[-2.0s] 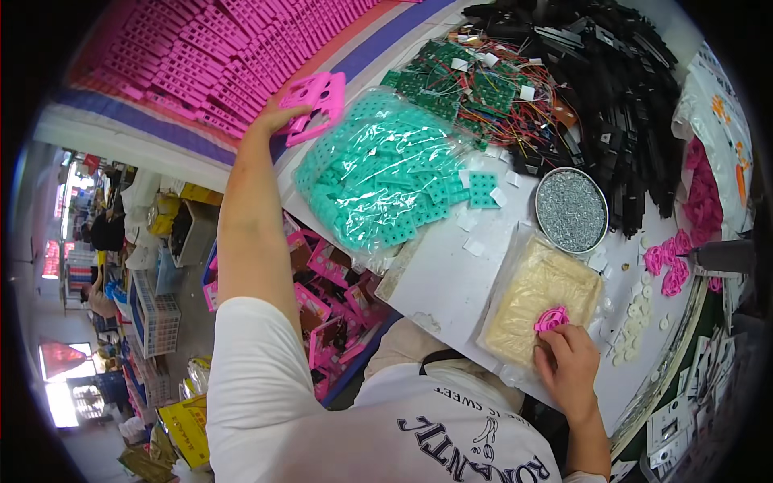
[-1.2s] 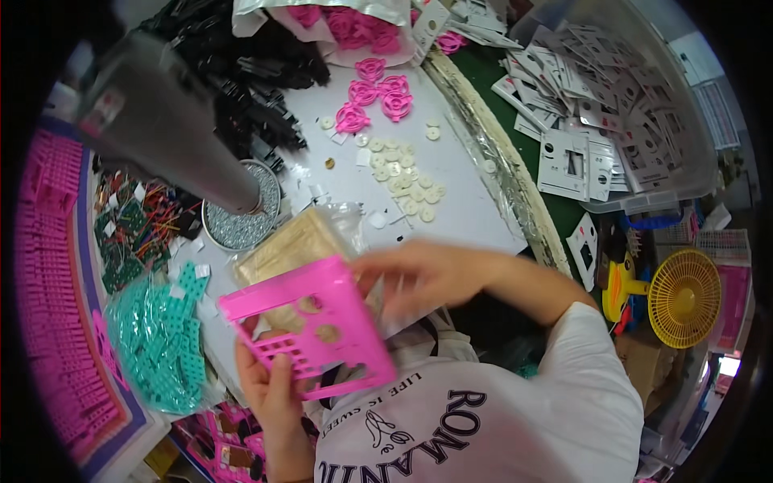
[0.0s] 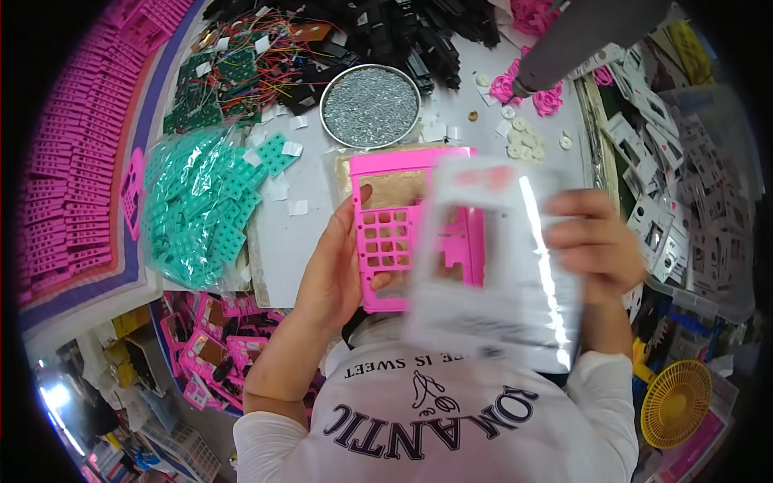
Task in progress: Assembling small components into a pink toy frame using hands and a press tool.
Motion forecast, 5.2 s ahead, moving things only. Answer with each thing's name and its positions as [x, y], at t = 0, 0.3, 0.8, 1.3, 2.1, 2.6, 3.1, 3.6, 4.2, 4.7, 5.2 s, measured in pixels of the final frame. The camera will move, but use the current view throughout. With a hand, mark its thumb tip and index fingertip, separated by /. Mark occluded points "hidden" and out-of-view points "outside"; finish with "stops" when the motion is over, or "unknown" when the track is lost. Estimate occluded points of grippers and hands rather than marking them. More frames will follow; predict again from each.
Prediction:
pink plastic toy frame: [411, 227] [400, 214] [389, 199] [391, 207] [386, 215] [377, 200] [383, 203] [392, 190] [389, 145] [408, 218] [403, 208]
white printed faceplate: [495, 263] [387, 241] [372, 236] [371, 235] [378, 237] [363, 219] [373, 219] [385, 207] [383, 173] [398, 181] [393, 176]
left hand: [336, 216]/[376, 188] [355, 237]/[342, 192] [387, 266]/[298, 189] [385, 262]/[304, 185] [384, 255]/[311, 181] [299, 200]/[298, 164] [291, 166]/[327, 169] [307, 204]/[342, 212] [289, 177]/[312, 155] [360, 277]/[385, 242] [409, 276]/[423, 229]
right hand: [559, 257]/[559, 248] [453, 236]/[456, 158] [405, 259]/[404, 192] [407, 272]/[396, 197] [408, 267]/[390, 198] [415, 276]/[402, 215] [412, 279]/[410, 205] [422, 275]/[416, 210] [461, 207]/[449, 157] [451, 220]/[431, 166] [444, 218]/[434, 169]

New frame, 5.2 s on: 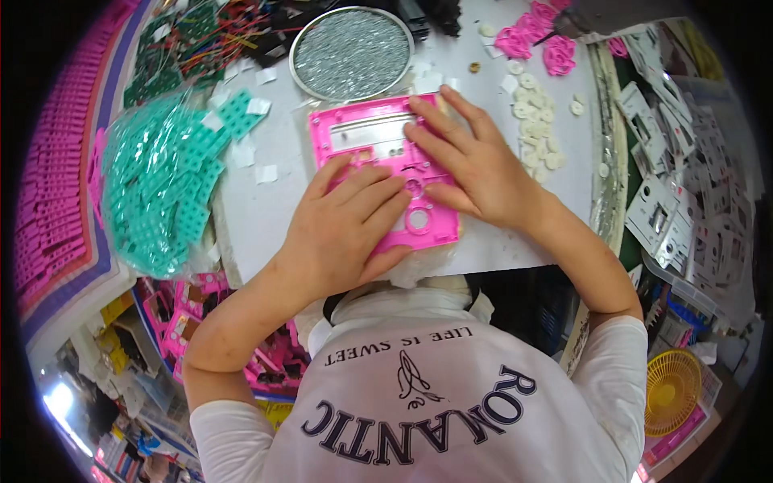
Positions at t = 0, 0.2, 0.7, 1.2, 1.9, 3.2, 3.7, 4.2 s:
grey electric screwdriver: [616, 14] [616, 14] [616, 14] [616, 14] [616, 14] hidden [581, 78] [597, 218]
left hand: [393, 250]/[409, 197] [392, 245]/[408, 196] [395, 236]/[409, 197] [390, 226]/[400, 204] [396, 225]/[400, 205] [347, 61]/[337, 68] [415, 207]/[423, 197] [419, 217]/[417, 203]
right hand: [433, 183]/[421, 127] [512, 120]/[508, 90] [532, 121]/[522, 105] [427, 188]/[438, 181] [428, 185]/[427, 175] [433, 179]/[439, 165] [618, 68]/[575, 16] [546, 315]/[543, 202]

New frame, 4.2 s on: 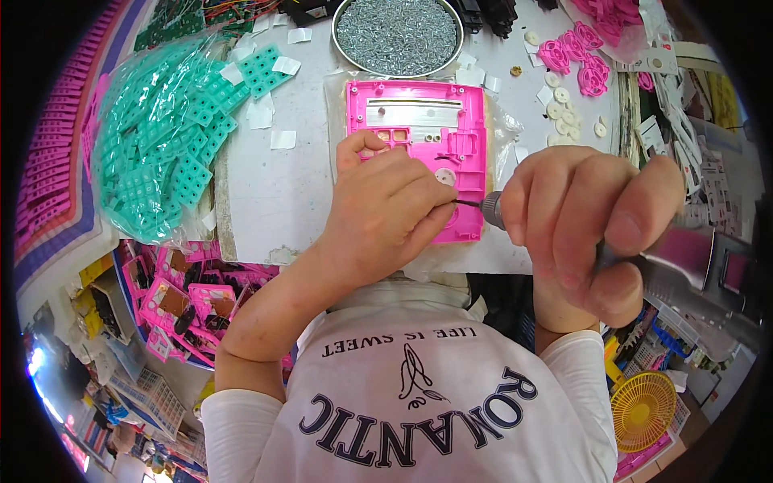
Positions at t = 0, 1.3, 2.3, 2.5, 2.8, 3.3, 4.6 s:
grey electric screwdriver: [658, 248] [607, 198] [689, 123] [696, 116] hidden hidden hidden
brown and green circuit board with wires: hidden hidden outside outside [407, 92] [329, 165] [333, 185]
left hand: [444, 210]/[446, 195] [431, 221]/[440, 198] [200, 10]/outside unknown
right hand: [620, 327]/[635, 228] [473, 207]/[491, 167] [634, 109]/[638, 58] [697, 128]/[717, 105] [457, 171]/[407, 66] [418, 176]/[375, 132] [434, 161]/[420, 152]

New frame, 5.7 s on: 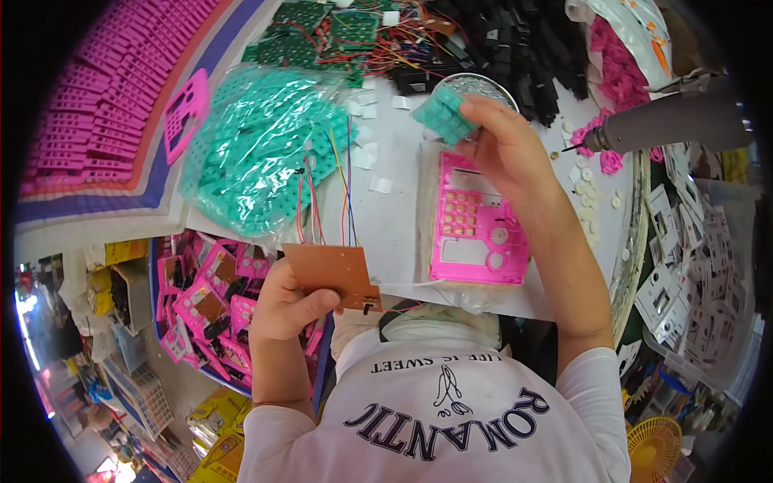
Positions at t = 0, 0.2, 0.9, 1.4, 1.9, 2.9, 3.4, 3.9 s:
brown and green circuit board with wires: [332, 275] [330, 266] [315, 264] [333, 259] [390, 272] [471, 222] [469, 215] [461, 210]
teal rubber keypad: [446, 115] [467, 169] [460, 213] [453, 212] [463, 213] hidden hidden hidden
left hand: [332, 304]/[344, 262] [331, 293]/[344, 251] [315, 283]/[330, 273] [337, 283]/[345, 247] [392, 296]/[405, 258] [456, 325]/[460, 262] [438, 275]/[442, 244] [451, 288]/[460, 232]
right hand: [463, 105]/[447, 101] [485, 172]/[473, 152] [493, 232]/[478, 221] [446, 293]/[456, 210] [503, 263]/[477, 224] [476, 218]/[464, 186] [475, 212]/[466, 176] [465, 271]/[471, 221]

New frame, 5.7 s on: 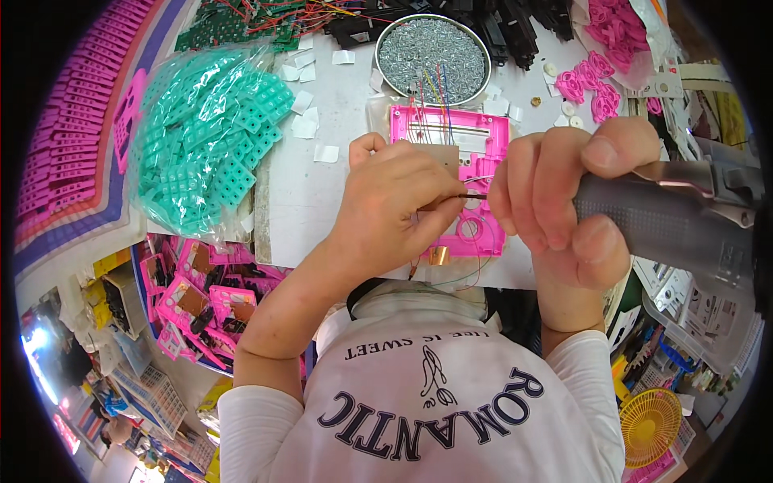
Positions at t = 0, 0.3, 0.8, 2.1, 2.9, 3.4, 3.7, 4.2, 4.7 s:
grey electric screwdriver: [658, 220] [674, 199] [663, 184] [605, 131] [590, 215] [556, 232] [577, 215] [573, 115] [546, 98]
left hand: [452, 207]/[449, 203] [428, 105]/[425, 90] [424, 36]/[406, 41] [424, 215]/[425, 211] [379, 192]/[368, 198] [401, 215]/[399, 214] [411, 216]/[407, 214] [352, 175]/[343, 188] [377, 103]/[370, 105]
right hand: [599, 238]/[599, 97] [626, 215]/[617, 95] [568, 184]/[559, 95] [481, 160]/[474, 91] [478, 227]/[476, 163] [419, 247]/[433, 193] [476, 258]/[454, 146] [427, 147]/[423, 97] [396, 147]/[387, 95]

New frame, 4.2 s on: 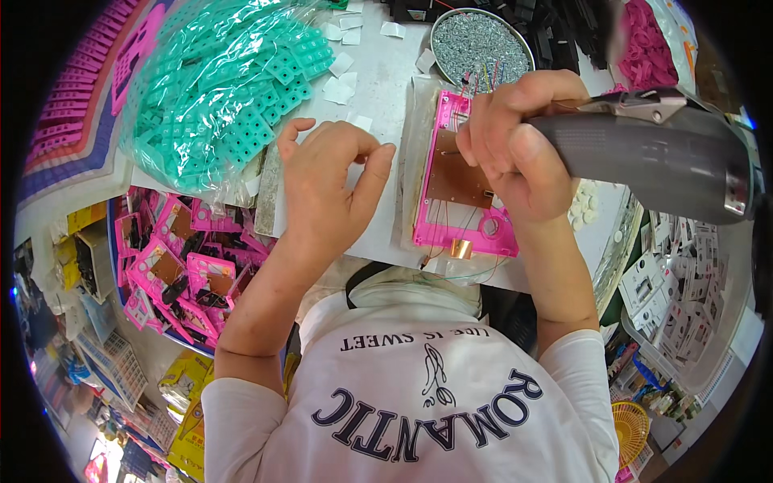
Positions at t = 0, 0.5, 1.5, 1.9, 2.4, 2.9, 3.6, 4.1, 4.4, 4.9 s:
grey electric screwdriver: [640, 151] [619, 129] [702, 128] stops
left hand: [388, 151]/[376, 164] [431, 83]/[422, 83] [442, 251]/[441, 240] [416, 228]/[425, 221] [451, 205]/[457, 198] [457, 209]/[461, 202] [464, 205]/[468, 199] [451, 200]/[456, 193] [447, 194]/[456, 190] [442, 200]/[451, 191]
right hand: [516, 142]/[515, 92] [477, 132]/[476, 78] [483, 250]/[478, 235] [470, 258]/[451, 248] [483, 197]/[474, 181] [483, 194]/[479, 185] [485, 195]/[496, 187] [475, 191]/[490, 182] [474, 196]/[487, 187] [477, 195]/[492, 188]

